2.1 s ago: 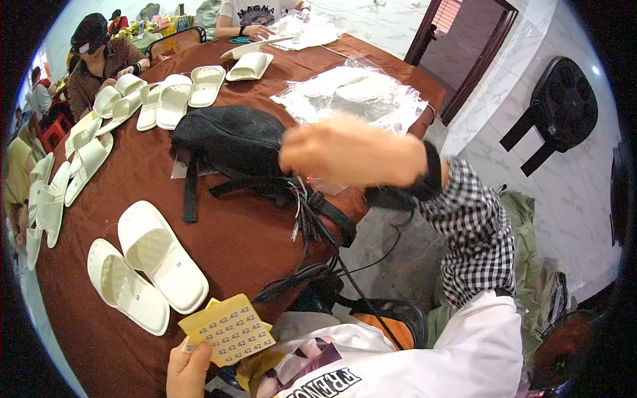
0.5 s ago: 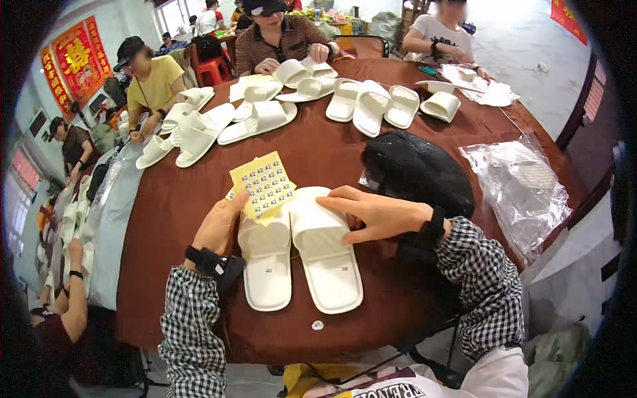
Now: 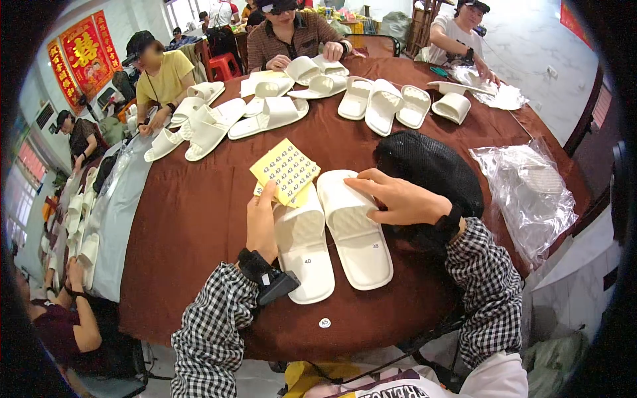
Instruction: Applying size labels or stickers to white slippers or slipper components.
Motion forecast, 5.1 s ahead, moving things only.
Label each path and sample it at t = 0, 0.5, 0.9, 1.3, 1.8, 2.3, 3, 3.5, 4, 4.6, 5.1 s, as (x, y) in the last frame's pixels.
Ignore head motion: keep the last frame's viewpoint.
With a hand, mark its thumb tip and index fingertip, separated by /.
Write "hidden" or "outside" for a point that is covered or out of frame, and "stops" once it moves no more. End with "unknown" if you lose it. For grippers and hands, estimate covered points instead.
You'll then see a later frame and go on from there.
yellow size sticker sheets: (286, 172) (283, 177) (308, 189) (323, 197) (339, 209) (342, 213) (331, 211) (333, 211) (327, 205) (327, 195) (341, 224)
white slipper: (353, 229) (356, 226) (367, 247) stops
left hand: (270, 182)/(284, 183) (265, 187)/(278, 179) (285, 196)/(299, 194) (299, 202)/(315, 202) (321, 221)/(330, 219) (321, 219)/(330, 216) (304, 203)/(319, 202) (309, 206)/(322, 211) (297, 199)/(316, 206) (297, 202)/(280, 170) (326, 230)/(331, 221)
right hand: (373, 218)/(351, 180) (367, 207)/(359, 179) (383, 170)/(368, 160) (367, 194)/(353, 163) (369, 192)/(358, 173) (367, 197)/(363, 174) (358, 223)/(343, 184) (356, 219)/(345, 176) (356, 224)/(342, 187) (387, 184)/(379, 177) (365, 194)/(367, 203)

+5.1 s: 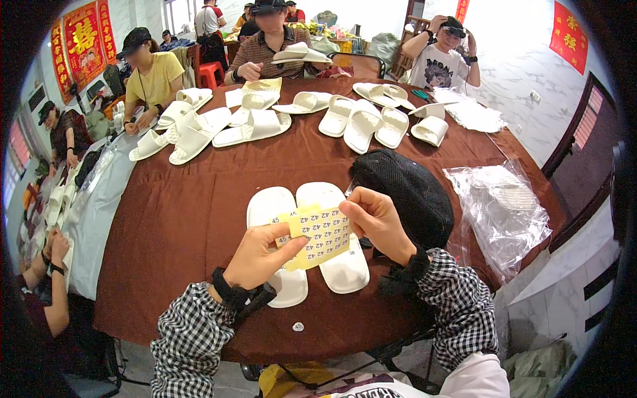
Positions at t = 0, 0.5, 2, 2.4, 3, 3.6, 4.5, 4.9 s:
yellow size sticker sheets: (316, 235) (310, 238) (300, 206) (301, 209) (300, 209) (280, 201) (272, 193) (275, 195)
left hand: (302, 239)/(307, 232) (296, 236)/(300, 231) (264, 206)/(286, 209) (264, 207)/(286, 210) (266, 209)/(287, 212) (252, 199)/(272, 202) (242, 194)/(261, 195) (242, 194)/(261, 196)
right hand: (340, 207)/(342, 216) (339, 214)/(335, 205) (333, 229)/(338, 225) (332, 233)/(338, 226) (336, 227)/(339, 224) (343, 213)/(340, 211) (349, 241)/(347, 235) (350, 246)/(350, 240)

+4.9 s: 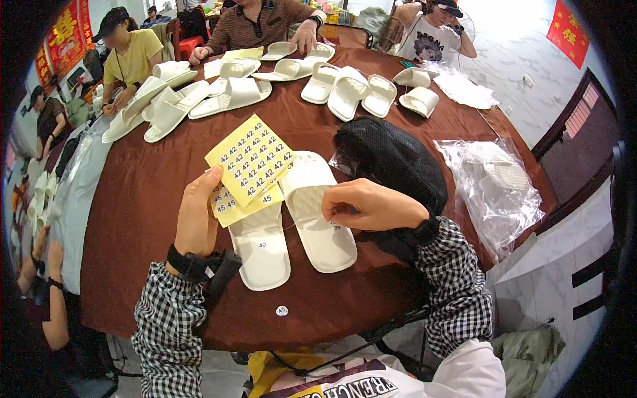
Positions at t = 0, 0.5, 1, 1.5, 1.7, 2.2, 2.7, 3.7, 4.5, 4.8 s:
yellow size sticker sheets: (251, 166) (251, 167) (252, 167) (253, 167) (253, 168) (254, 167) (281, 192) (256, 183) stops
left hand: (215, 167)/(237, 167) (215, 167)/(237, 169) (217, 168)/(240, 168) (218, 167)/(241, 168) (217, 168)/(241, 169) (220, 167)/(243, 166) (248, 189)/(263, 183) (228, 180)/(242, 167) stops
right hand: (335, 221)/(334, 214) (332, 216)/(328, 203) (328, 215)/(322, 202) (328, 217)/(324, 206) (327, 218)/(326, 209) (332, 219)/(332, 212) (331, 197)/(332, 193) (338, 227)/(342, 222) stops

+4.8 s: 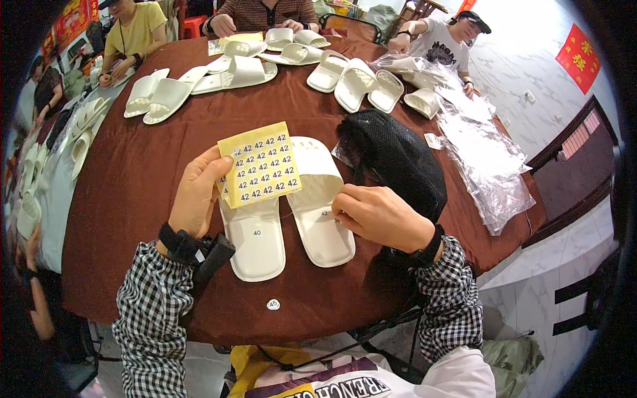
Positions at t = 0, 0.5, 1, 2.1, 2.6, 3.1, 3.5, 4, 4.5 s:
yellow size sticker sheets: (259, 165) (260, 165) (261, 165) (270, 156) (269, 156) (260, 160) (256, 160) (263, 164) (283, 191)
round size 38 sticker: hidden hidden (343, 220) (271, 301) hidden hidden hidden (272, 303) (272, 303)
left hand: (229, 157)/(244, 147) (230, 158)/(245, 147) (230, 156)/(246, 146) (237, 153)/(252, 142) (238, 155)/(252, 144) (229, 155)/(246, 145) (227, 156)/(244, 144) (232, 161)/(247, 146) (256, 174)/(273, 159)
right hand: (341, 218)/(345, 211) (343, 216)/(347, 211) (348, 218)/(349, 209) (289, 303)/(285, 293) (289, 304)/(281, 296) (283, 306)/(274, 295) (284, 307)/(273, 296) (317, 188)/(321, 175) (304, 189)/(299, 166)

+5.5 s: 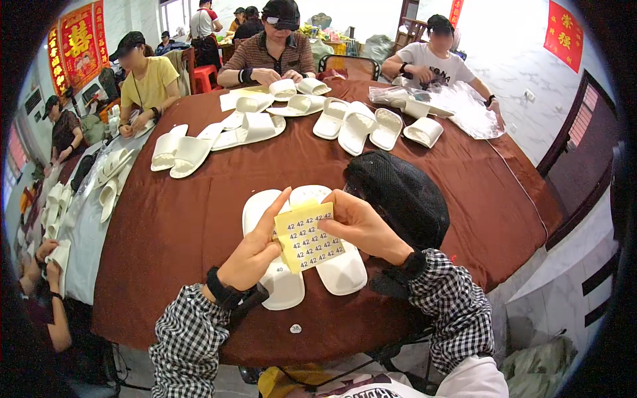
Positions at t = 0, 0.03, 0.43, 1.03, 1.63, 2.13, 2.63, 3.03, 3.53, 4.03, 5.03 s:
yellow size sticker sheets: (310, 237) (309, 237) (334, 191) (328, 216) (289, 240) (299, 231) (304, 228) (300, 232) (291, 232) (313, 212) (278, 210)
white slipper: (272, 249) (272, 249) (272, 249) (271, 245) (220, 231) (200, 236) (146, 227) (105, 200) hidden hidden hidden
white slipper: (337, 257) (337, 257) (337, 257) (323, 249) (265, 258) (249, 249) (189, 223) (116, 204) hidden hidden hidden
left hand: (278, 249)/(289, 191) (277, 249)/(288, 191) (270, 229)/(273, 197) (294, 275)/(300, 240) (283, 291)/(261, 252) (262, 292)/(244, 250) (185, 264)/(177, 243) (113, 232)/(106, 222) (150, 216)/(148, 208) (290, 213)/(299, 208) (269, 221)/(276, 212)
right hand: (319, 224)/(315, 214) (319, 225)/(313, 212) (348, 188)/(346, 180) (334, 210)/(334, 206) (307, 230)/(301, 229) (314, 223)/(309, 219) (319, 222)/(316, 220) (313, 226)/(311, 224) (304, 225)/(301, 222) (330, 203)/(326, 201) (342, 154)/(353, 141)

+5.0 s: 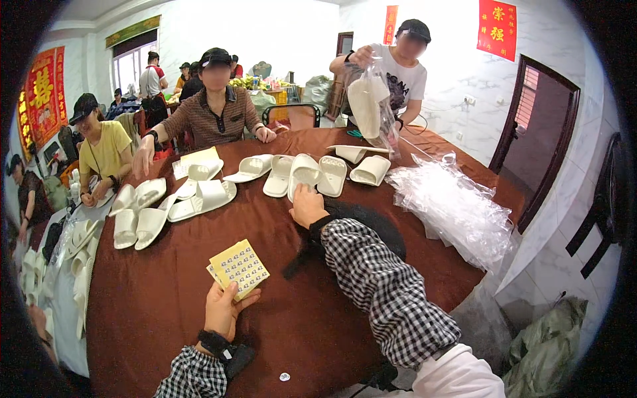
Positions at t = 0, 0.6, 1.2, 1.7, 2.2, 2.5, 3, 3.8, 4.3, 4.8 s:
yellow size sticker sheets: (239, 271) (221, 259) (144, 246) (185, 247) (186, 255) (185, 252) (200, 255) (199, 252) (206, 252) (205, 253)
white slipper: (303, 176) (302, 155) (221, 305) (225, 320) stops
white slipper: (331, 176) (298, 196) (249, 227) (240, 228) (256, 278) (270, 303) (288, 294) (280, 280) stops
left hand: (233, 282)/(238, 273) (216, 273)/(221, 264) (146, 257)/(148, 246) (179, 259)/(186, 250) (181, 263)/(188, 257) (181, 261)/(187, 254) (193, 267)/(200, 261) (195, 265)/(202, 258) stops
right hand: (291, 207)/(300, 192) (307, 163)/(306, 165) (279, 337)/(259, 316) (261, 232)/(260, 218) (258, 297)/(265, 291) (280, 296)/(268, 287) (291, 269)/(266, 260) (279, 335)/(259, 331) (269, 335)/(263, 330) (270, 334)/(266, 328)

